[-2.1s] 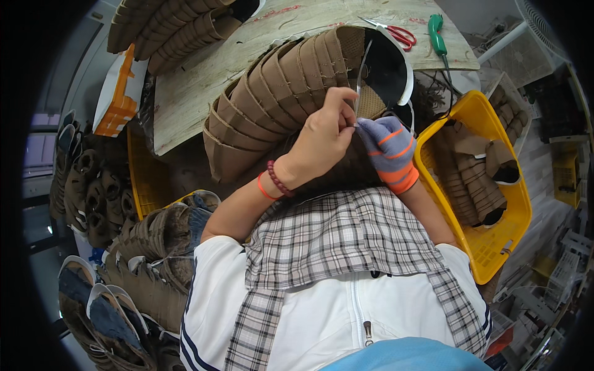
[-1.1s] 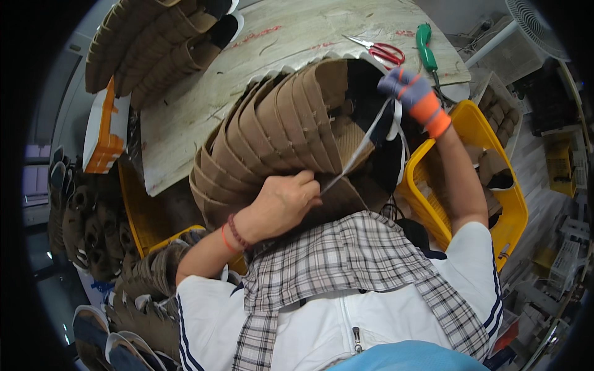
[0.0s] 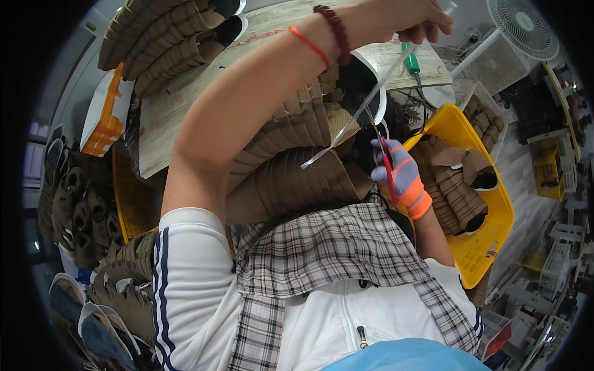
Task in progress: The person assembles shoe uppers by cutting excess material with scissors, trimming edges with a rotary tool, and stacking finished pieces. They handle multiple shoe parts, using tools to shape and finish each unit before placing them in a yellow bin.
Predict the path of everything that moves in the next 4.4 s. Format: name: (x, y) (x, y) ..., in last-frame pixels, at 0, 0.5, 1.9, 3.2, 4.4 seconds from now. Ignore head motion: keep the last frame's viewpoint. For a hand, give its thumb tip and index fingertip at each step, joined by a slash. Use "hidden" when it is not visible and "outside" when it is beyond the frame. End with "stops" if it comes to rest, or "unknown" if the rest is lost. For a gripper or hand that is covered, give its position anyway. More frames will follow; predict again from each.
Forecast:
large bundle of brown shoe uppers: (297, 148) (297, 148) (381, 93) hidden hidden
white plastic tying string: (362, 109) (363, 130) (375, 93) hidden hidden
red-handled scissors: (384, 156) (447, 95) hidden (376, 56) (376, 56)
nested stack of brown shoe uppers: (461, 199) (461, 199) (461, 199) (461, 199) (443, 196)
brown shoe upper with white toe: (469, 167) (469, 167) (469, 167) (484, 172) (305, 38)
left hand: (443, 19)/(438, 29) (440, 56)/(438, 55) (197, 164)/(206, 121) (346, 153)/(352, 153) (415, 156)/(422, 147)
right hand: (372, 171)/(379, 146) (441, 87)/(439, 76) (411, 193)/(407, 181) (480, 163)/(480, 162) (460, 218)/(458, 217)

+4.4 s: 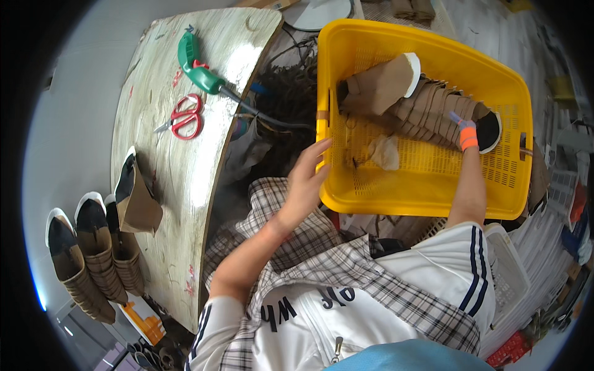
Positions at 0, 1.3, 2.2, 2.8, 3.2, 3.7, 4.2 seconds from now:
green electric trimming tool: (196, 65) (196, 65) (196, 65) (199, 53) (195, 114) (228, 332) (237, 333)
nested stack of brown shoe uppers: (422, 104) (332, 73) (105, 180) (102, 217) stops
brown shoe upper with white toe: (381, 85) (231, 75) (118, 204) (148, 267) (181, 289) (188, 304) (193, 300)
left hand: (328, 167)/(329, 142) (212, 171)/(193, 144) (113, 211)/(113, 204) (150, 286)/(147, 276) (183, 311)/(177, 302) (184, 324)/(179, 319) (185, 319)/(182, 315)
right hand: (458, 118)/(455, 114) (475, 106)/(471, 84) (175, 51)/(187, 44) (222, 43)/(226, 25) (238, 70)/(243, 60) (260, 294)/(228, 292) (269, 295)/(235, 302)

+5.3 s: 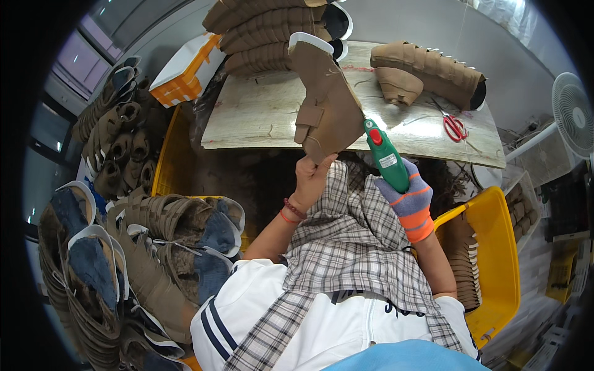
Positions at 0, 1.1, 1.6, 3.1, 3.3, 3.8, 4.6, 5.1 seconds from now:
green electric trimming tool: (385, 156) (438, 165) (438, 164) (456, 155) (450, 179) (439, 196) (434, 177) (457, 175)
brown shoe upper with white toe: (399, 85) (399, 85) (367, 98) (341, 105) stops
brown shoe upper with white toe: (327, 102) (292, 113) stops
brown shoe upper with white toe: hidden hidden hidden (371, 77) (378, 101) (391, 121) (395, 104) (410, 107)
left hand: (333, 157)/(334, 152) (379, 91)/(390, 100) (360, 130)/(362, 120) (326, 54)/(339, 52) (333, 76)/(348, 76) (350, 90)/(365, 92) (377, 138)/(381, 130) (391, 164)/(393, 158)
right hand: (376, 183)/(395, 160) (428, 182)/(432, 186) (429, 183)/(434, 184) (435, 177)/(457, 162) (435, 197)/(456, 182) (423, 212)/(444, 193) (411, 190)/(425, 180) (431, 183)/(436, 181)

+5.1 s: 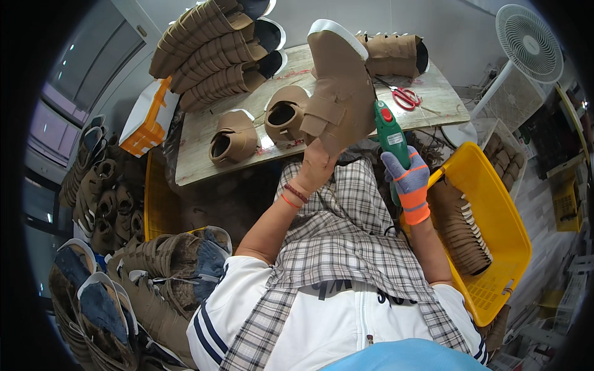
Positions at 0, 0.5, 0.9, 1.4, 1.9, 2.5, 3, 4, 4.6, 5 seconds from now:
green electric trimming tool: (392, 136) (410, 135) (413, 150) (404, 143) (387, 140) (364, 155) (346, 160) (371, 129) (405, 148) (399, 143)
brown shoe upper with white toe: (339, 91) (313, 104) (273, 103) stops
brown shoe upper with white toe: hidden hidden (325, 65) (340, 65) (263, 83) (278, 110) (273, 116) (310, 107) (263, 94) (263, 94)
left hand: (342, 150)/(342, 144) (303, 157)/(305, 149) (304, 105)/(292, 86) (343, 76)/(340, 78) (219, 81)/(227, 75) (233, 107)/(242, 101) (233, 127)/(245, 112) (308, 179)/(317, 167) (324, 101)/(315, 92) (331, 106)/(333, 96)
right hand: (383, 155)/(390, 152) (404, 148)/(408, 151) (407, 162)/(412, 167) (399, 155)/(404, 156) (382, 159)/(399, 139) (366, 174)/(381, 147) (344, 186)/(360, 154) (363, 158)/(371, 147) (399, 163)/(405, 163) (392, 160)/(401, 155)

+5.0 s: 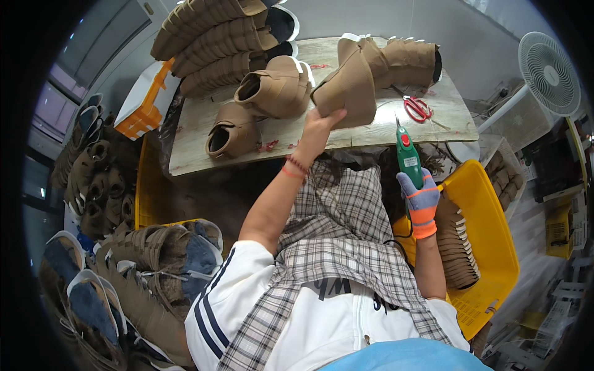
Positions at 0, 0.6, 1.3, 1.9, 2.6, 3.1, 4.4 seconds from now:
green electric trimming tool: (408, 159) (396, 161) (399, 175) (421, 159) (393, 193) (389, 182) (421, 159)
brown shoe upper with white toe: (349, 88) (350, 109) (348, 111) (362, 131) (323, 131) (335, 123) (271, 77)
left hand: (344, 111)/(347, 100) (348, 155)/(346, 147) (350, 167)/(344, 162) (345, 175)/(346, 160) (287, 106)/(301, 105) (303, 108)/(318, 102) (373, 75)/(367, 75)
right hand: (400, 175)/(409, 170) (385, 185)/(398, 173) (390, 196)/(400, 189) (413, 176)/(417, 177) (388, 213)/(404, 194) (379, 204)/(400, 185) (412, 173)/(418, 171)

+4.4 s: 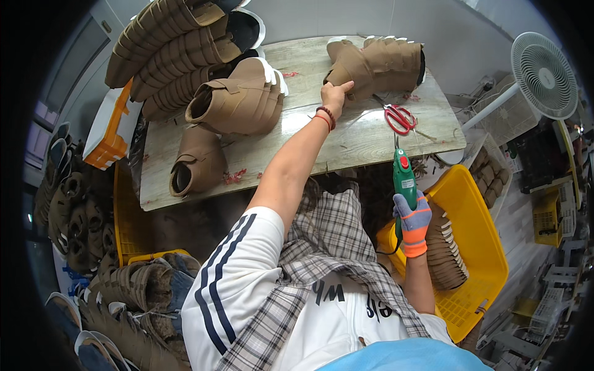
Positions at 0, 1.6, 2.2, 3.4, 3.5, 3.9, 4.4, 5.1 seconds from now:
green electric trimming tool: (405, 181) (406, 178) (360, 217) (381, 218) (387, 215) (398, 204) (388, 188) (379, 197)
brown shoe upper with white toe: (347, 70) (318, 139) (245, 152) (169, 128) (161, 103) (218, 94) stops
left hand: (350, 82)/(343, 82) (297, 192)/(301, 175) (196, 137)/(204, 126) (177, 172)/(176, 154) (178, 141)/(177, 124) (276, 118)/(272, 124) (324, 132)/(326, 124) (322, 178)/(320, 161)
right hand: (395, 197)/(402, 193) (392, 205)/(399, 195) (354, 234)/(377, 216) (364, 241)/(388, 219) (371, 236)/(395, 216) (382, 223)/(402, 210) (376, 207)/(395, 196) (364, 223)/(381, 210)

